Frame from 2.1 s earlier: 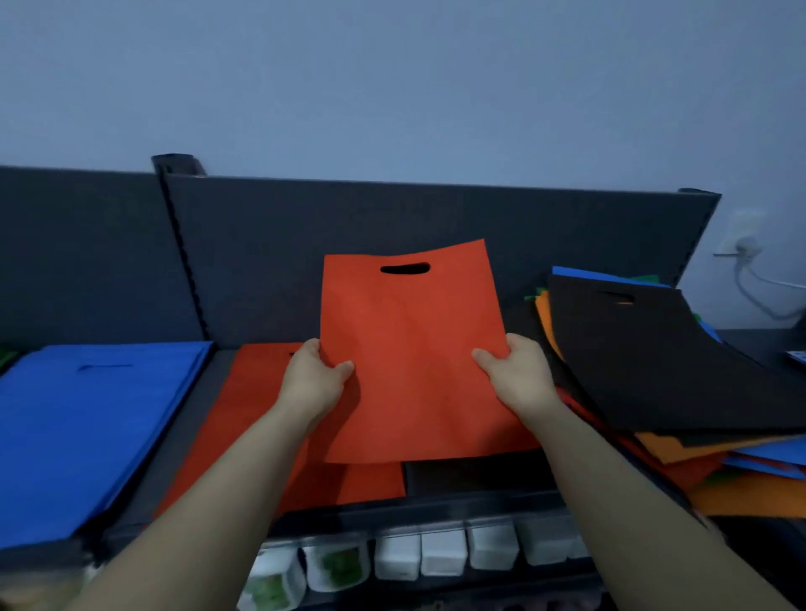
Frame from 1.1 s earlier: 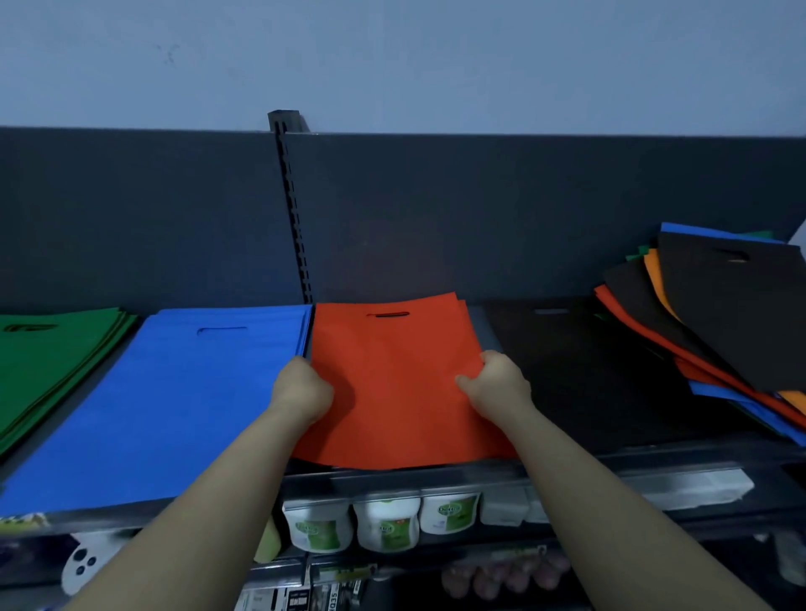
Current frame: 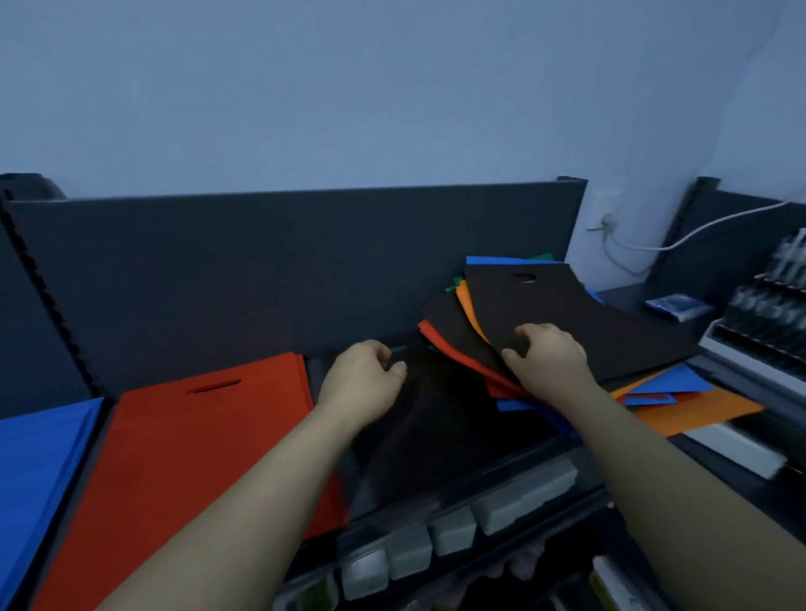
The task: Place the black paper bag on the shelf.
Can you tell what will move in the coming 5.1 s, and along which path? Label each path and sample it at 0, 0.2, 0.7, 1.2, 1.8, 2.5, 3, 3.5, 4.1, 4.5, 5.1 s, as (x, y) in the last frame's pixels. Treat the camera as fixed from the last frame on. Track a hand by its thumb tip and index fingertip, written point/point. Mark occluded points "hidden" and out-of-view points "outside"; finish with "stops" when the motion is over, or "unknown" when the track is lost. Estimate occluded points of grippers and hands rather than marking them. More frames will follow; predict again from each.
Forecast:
black bags: (573, 317) (573, 317) (518, 344) (496, 341) (501, 356) (504, 366) (496, 361) (528, 355) (493, 320) (425, 313) (310, 401)
left hand: (400, 358)/(388, 354) (473, 360)/(468, 371) (497, 358)/(483, 352) (474, 354)/(454, 342) (479, 363)/(468, 354) (474, 365)/(458, 340) (465, 365)/(458, 347) (493, 358)/(475, 345) (450, 348)/(432, 336) (377, 379)/(388, 395) (234, 420)/(216, 395)
right hand: (505, 347)/(518, 332) (564, 344)/(577, 335) (567, 357)/(552, 355) (573, 347)/(567, 337) (596, 348)/(605, 345) (600, 349)/(611, 336) (585, 356)/(562, 343) (600, 338)/(596, 321) (556, 279)/(560, 255) (446, 265)/(447, 237) (391, 379)/(394, 358)

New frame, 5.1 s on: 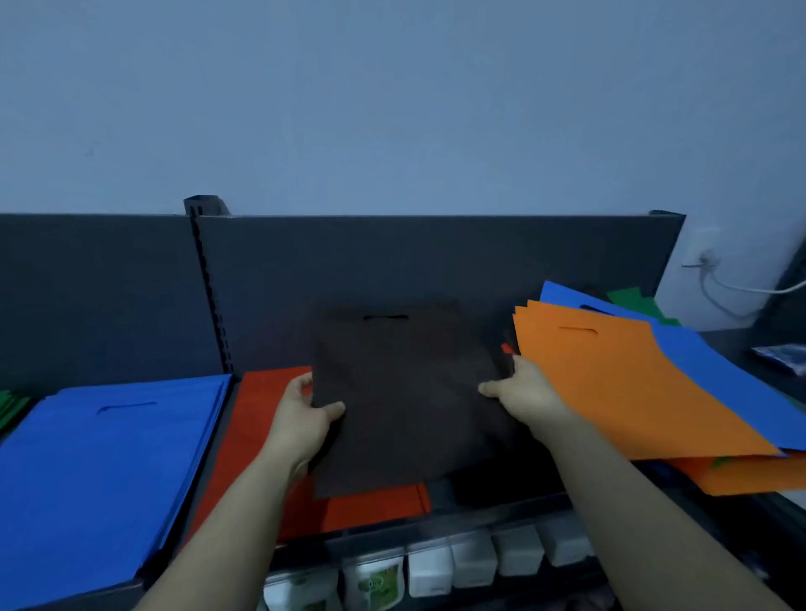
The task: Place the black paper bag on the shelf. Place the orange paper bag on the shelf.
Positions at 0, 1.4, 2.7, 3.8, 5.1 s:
black bags: (405, 397) (480, 432) (465, 405) stops
orange bags: (623, 384) (623, 384) (682, 359) (669, 363) (687, 365)
left hand: (343, 403)/(329, 381) (428, 422)/(412, 397) (582, 378)/(565, 381) (516, 381)/(508, 373) (533, 392)/(517, 377)
right hand: (478, 387)/(481, 369) (571, 439)/(548, 414) (655, 389)/(652, 398) (663, 388)/(650, 385) unknown

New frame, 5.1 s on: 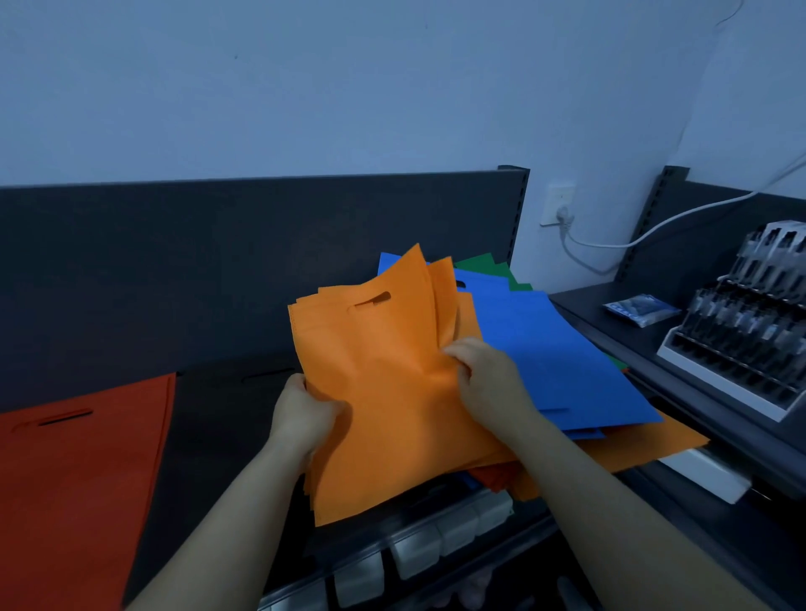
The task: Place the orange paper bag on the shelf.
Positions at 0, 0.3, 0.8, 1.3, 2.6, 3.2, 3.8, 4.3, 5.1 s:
orange bags: (390, 393) (395, 395) (392, 396) (397, 399) outside hidden hidden hidden hidden
left hand: (344, 399)/(328, 383) (341, 401)/(321, 381) (350, 403)/(335, 384) (344, 407)/(331, 378) outside unknown

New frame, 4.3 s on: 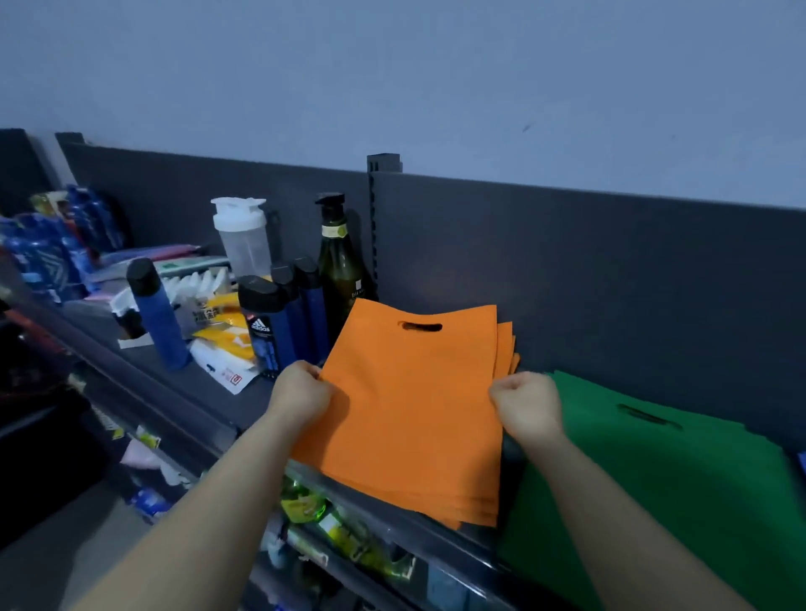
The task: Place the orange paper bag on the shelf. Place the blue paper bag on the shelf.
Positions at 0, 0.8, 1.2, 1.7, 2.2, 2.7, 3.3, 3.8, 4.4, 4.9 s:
left hand: (323, 384)/(325, 382) (429, 357)/(429, 334) (681, 443)/(678, 405) unknown
right hand: (501, 393)/(495, 404) (541, 400)/(558, 387) outside unknown

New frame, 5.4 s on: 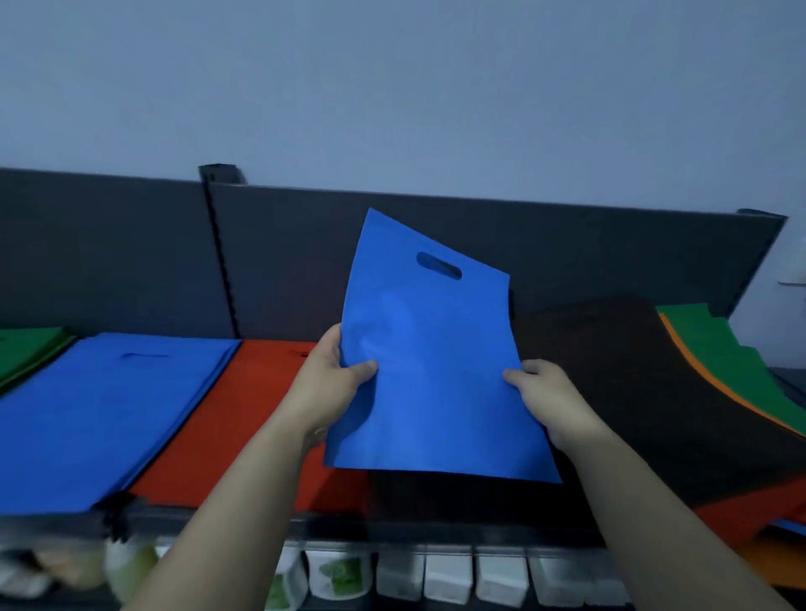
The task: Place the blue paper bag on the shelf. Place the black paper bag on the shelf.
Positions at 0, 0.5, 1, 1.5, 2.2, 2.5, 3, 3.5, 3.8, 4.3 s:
blue bags: (431, 359) (233, 387) (131, 401) (145, 411) stops
black bags: (642, 391) (642, 391) (642, 391) (642, 391) (642, 391) (642, 391) (619, 390) (622, 402) stops
left hand: (376, 358)/(375, 326) (89, 402)/(87, 375) outside outside (208, 372)/(214, 355) (370, 387)/(372, 371) (570, 412)/(553, 429) (568, 410)/(550, 392) (562, 409)/(536, 385) (561, 415)/(552, 393)
right hand: (506, 376)/(500, 384) (293, 378)/(291, 377) (170, 380)/(167, 375) (147, 406)/(177, 391) (336, 401)/(368, 375) (514, 400)/(537, 380) (669, 440)/(665, 426) (685, 436)/(710, 432) (690, 427)/(722, 411) (675, 445)/(704, 431)

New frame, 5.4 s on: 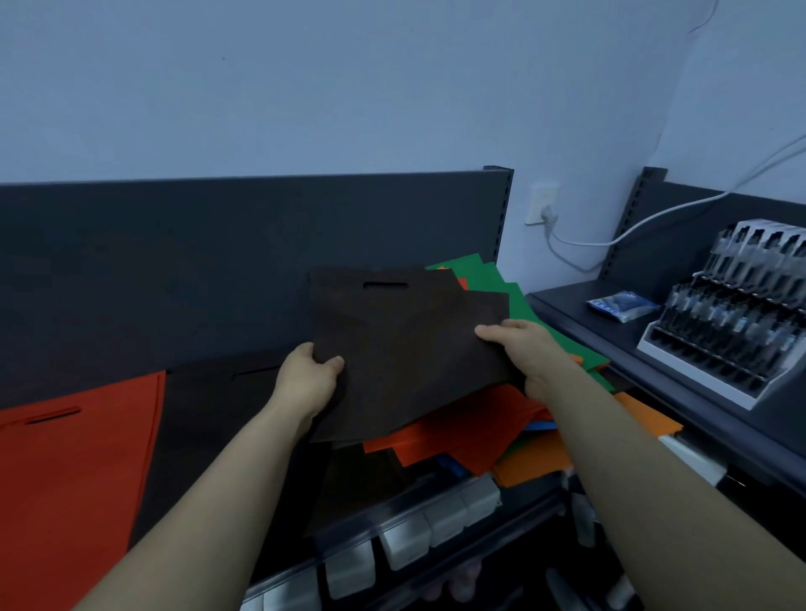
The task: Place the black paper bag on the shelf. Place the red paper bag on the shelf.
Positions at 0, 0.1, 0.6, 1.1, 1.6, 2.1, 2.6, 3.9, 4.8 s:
black bags: (403, 353) (399, 354) (373, 358) (174, 405) (179, 464) (235, 448) (222, 442) stops
red bags: (466, 431) (466, 431) (466, 431) (466, 431) (466, 431) (466, 431) (466, 431) (460, 338) (414, 384)
left hand: (340, 353)/(335, 348) (331, 352)/(329, 348) (302, 370)/(290, 362) (85, 424)/(66, 407) (98, 475)/(86, 447) (164, 464)/(162, 423) (205, 433)/(183, 402) (387, 364)/(373, 350) (353, 396)/(331, 379)
right hand: (470, 331)/(495, 323) (470, 345)/(495, 318) (445, 321)/(457, 267) (302, 381)/(298, 334) (316, 438)/(311, 404) (362, 429)/(358, 393) (380, 388)/(370, 368) (462, 377)/(491, 347) (474, 370)/(507, 342)

